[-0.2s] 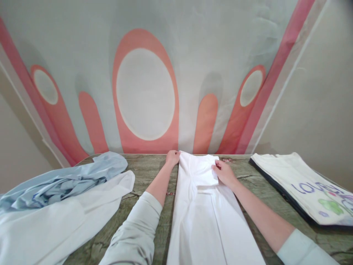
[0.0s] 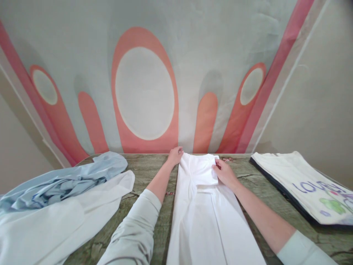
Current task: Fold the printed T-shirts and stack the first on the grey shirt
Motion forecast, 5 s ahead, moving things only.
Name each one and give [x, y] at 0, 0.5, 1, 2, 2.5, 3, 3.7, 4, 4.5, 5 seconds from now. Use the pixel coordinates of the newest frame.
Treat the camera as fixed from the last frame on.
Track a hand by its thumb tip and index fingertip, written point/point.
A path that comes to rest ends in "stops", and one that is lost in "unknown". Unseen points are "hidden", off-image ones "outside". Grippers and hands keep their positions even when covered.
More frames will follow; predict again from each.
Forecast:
white T-shirt: [206, 202] [204, 201] [204, 202] [204, 205] [206, 212] [210, 219] [208, 206] stops
left hand: [182, 152]/[183, 149] [181, 151]/[183, 149] [179, 152]/[182, 150] [190, 186]/[190, 174] [190, 235]/[193, 212] [194, 252]/[197, 226] [192, 210]/[193, 195] [182, 223]/[185, 204] [183, 226]/[185, 205] [183, 226]/[188, 209]
right hand: [213, 166]/[210, 162] [211, 167]/[211, 156] [210, 170]/[205, 162] [210, 170]/[209, 160] [210, 171]/[209, 161] [223, 189]/[219, 182] [219, 192]/[215, 178] [216, 200]/[211, 190] [202, 230]/[199, 221] [201, 251]/[199, 239]

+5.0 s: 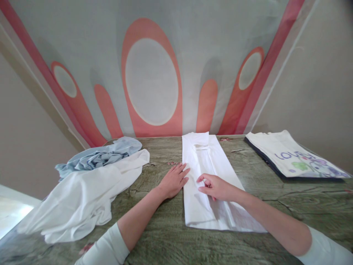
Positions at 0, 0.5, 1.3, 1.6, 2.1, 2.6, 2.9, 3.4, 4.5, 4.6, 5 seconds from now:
white T-shirt: [205, 168] [206, 169] [206, 169] [206, 170] [206, 166] [205, 167] [204, 171] [204, 178] stops
left hand: [188, 179]/[191, 170] [188, 179]/[191, 170] [195, 198]/[199, 183] [196, 211]/[203, 194] [195, 233]/[194, 217] [190, 229]/[189, 232] [182, 243]/[181, 244] [190, 190]/[192, 189] unknown
right hand: [200, 189]/[198, 185] [203, 201]/[201, 199] [206, 209]/[206, 210] [206, 196]/[206, 198] [203, 192]/[201, 186] [203, 192]/[201, 187] [200, 201]/[199, 195] [198, 223]/[192, 210] [201, 148]/[203, 146] [202, 149]/[203, 145] [204, 152]/[208, 147]

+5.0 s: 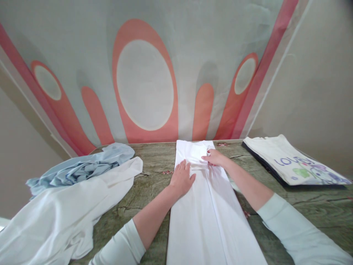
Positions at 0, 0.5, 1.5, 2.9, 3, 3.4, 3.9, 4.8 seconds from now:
white T-shirt: [201, 188] [199, 183] stops
left hand: [195, 175]/[191, 164] [190, 158]/[189, 157] [188, 149]/[185, 144] [206, 162]/[206, 163] [205, 160]/[205, 162] [202, 164]/[206, 162] [201, 157]/[202, 160] [187, 162]/[186, 154]
right hand: [202, 159]/[206, 153] [204, 144]/[205, 140] [207, 145]/[205, 142] [207, 146]/[207, 142] [208, 146]/[207, 142] [208, 145]/[207, 142] [208, 146]/[207, 142] [189, 159]/[188, 152]

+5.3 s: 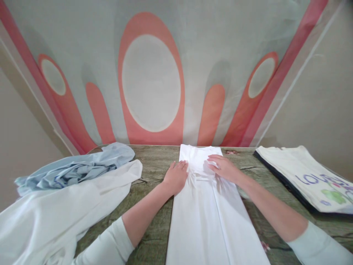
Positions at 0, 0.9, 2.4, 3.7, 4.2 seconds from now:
left hand: [188, 173]/[189, 164] [193, 188]/[193, 173] [193, 188]/[195, 174] [193, 188]/[192, 173] [192, 188]/[192, 173]
right hand: [209, 167]/[206, 163] [212, 172]/[206, 176] [214, 149]/[214, 149] [219, 175]/[213, 176] [208, 165]/[200, 160]

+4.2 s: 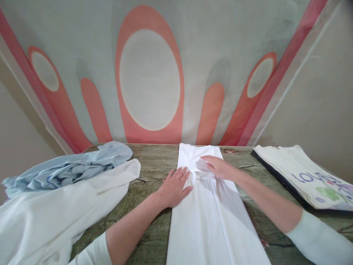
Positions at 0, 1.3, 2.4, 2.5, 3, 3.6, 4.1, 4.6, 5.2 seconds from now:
left hand: [192, 188]/[191, 173] [183, 144]/[185, 143] [181, 147]/[185, 145] [184, 152]/[188, 151] [184, 154]/[185, 149] [179, 151]/[178, 153] [179, 149]/[180, 147] [190, 153]/[188, 147] [196, 163]/[196, 154]
right hand: [208, 164]/[199, 160] [205, 159]/[201, 157] [205, 159]/[205, 153] [205, 159]/[205, 153] [205, 159]/[205, 154] [205, 159]/[205, 154] [205, 160]/[205, 153] [203, 161]/[205, 153] [207, 159]/[209, 150]

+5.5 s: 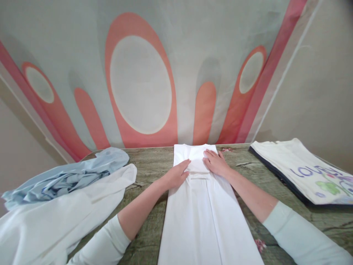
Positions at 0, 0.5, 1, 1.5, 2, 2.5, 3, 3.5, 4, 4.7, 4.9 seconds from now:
white T-shirt: [199, 192] [199, 194] [200, 195] [200, 195] [200, 195] [200, 198] [200, 199] [200, 199] [200, 200] [198, 206] [198, 210]
left hand: [189, 173]/[192, 162] [194, 192]/[192, 173] [193, 192]/[191, 174] [194, 192]/[191, 173] [188, 187]/[188, 173] [184, 198]/[186, 181] [186, 203]/[187, 185] [186, 203]/[188, 185] [185, 204]/[186, 184] [187, 204]/[189, 186] [187, 205]/[189, 186]
right hand: [205, 158]/[204, 152] [207, 174]/[197, 171] [208, 173]/[204, 173] [212, 173]/[205, 173] [212, 175]/[200, 171] [202, 182]/[190, 177] [201, 184]/[190, 182] [198, 185]/[187, 183] [202, 184]/[192, 185] [196, 200]/[189, 204] [199, 209]/[192, 213]

